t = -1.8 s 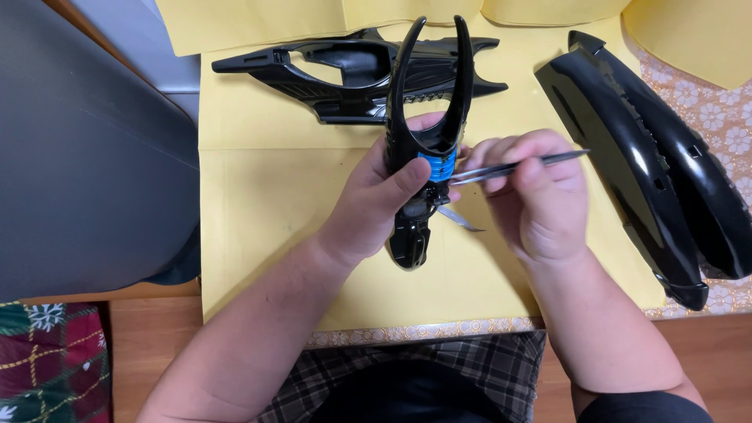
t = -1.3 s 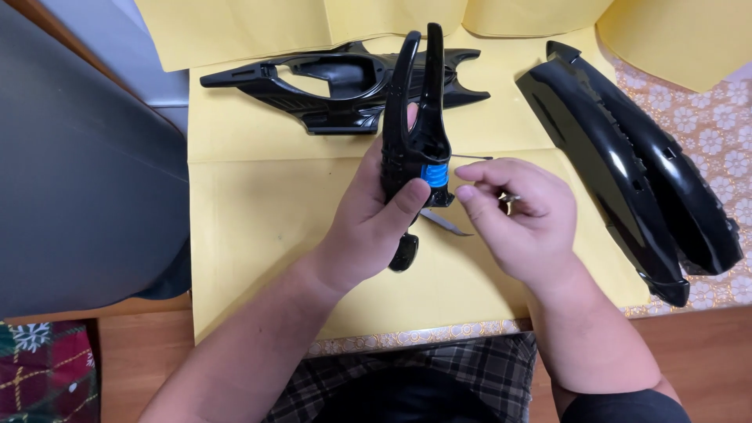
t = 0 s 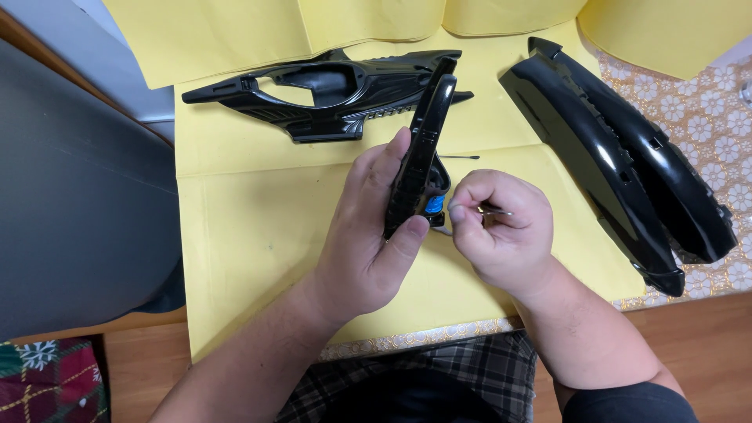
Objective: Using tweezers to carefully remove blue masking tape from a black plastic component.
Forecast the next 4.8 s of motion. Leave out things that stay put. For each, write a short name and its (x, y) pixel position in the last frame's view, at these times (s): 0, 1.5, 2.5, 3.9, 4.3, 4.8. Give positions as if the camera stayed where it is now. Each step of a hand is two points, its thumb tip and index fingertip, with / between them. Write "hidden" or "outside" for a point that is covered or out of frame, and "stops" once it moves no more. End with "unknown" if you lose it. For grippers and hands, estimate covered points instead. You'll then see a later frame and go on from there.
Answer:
black forked plastic part with blue tape: (417, 176) (393, 169) stops
black metal tweezers: (491, 210) (473, 162) stops
left hand: (419, 217)/(400, 136) (377, 163)/(400, 132) (377, 165)/(396, 131) (378, 171)/(397, 134) stops
right hand: (454, 202)/(459, 219) (478, 168)/(466, 155) (479, 164)/(465, 154) (478, 168)/(466, 157) stops

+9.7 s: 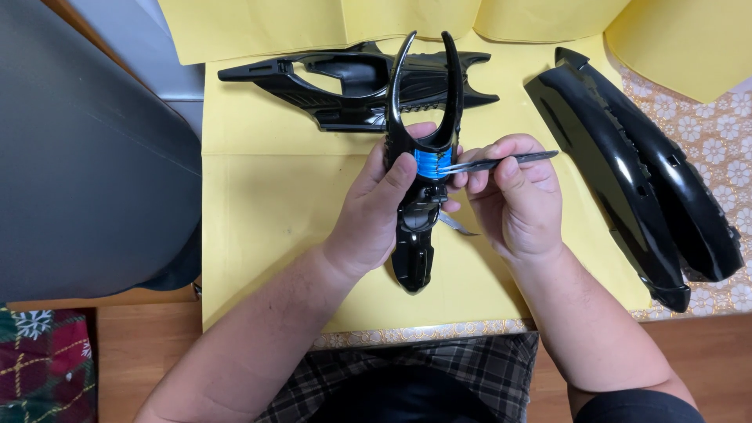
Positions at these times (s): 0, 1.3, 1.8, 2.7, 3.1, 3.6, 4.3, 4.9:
right hand: (505, 166)/(495, 157) (507, 162)/(495, 156) (511, 162)/(500, 155) (518, 158)/(504, 151) (519, 162)/(506, 154) (514, 166)/(502, 157) (520, 170)/(506, 161) (524, 164)/(510, 157)

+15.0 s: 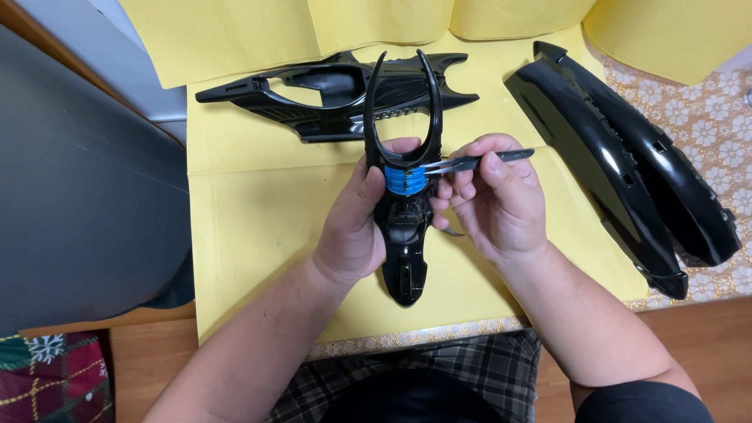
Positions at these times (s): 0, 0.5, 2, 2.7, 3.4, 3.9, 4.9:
black metal tweezers: (478, 160) (494, 174) (479, 165) stops
left hand: (377, 173)/(417, 145) (367, 165)/(419, 146) (385, 171)/(420, 128) (384, 173)/(422, 130) stops
right hand: (487, 158)/(472, 156) (502, 181)/(487, 162) (481, 167)/(472, 158) (484, 165)/(474, 157) (483, 166)/(474, 158) (478, 171)/(468, 161) (483, 171)/(475, 160)

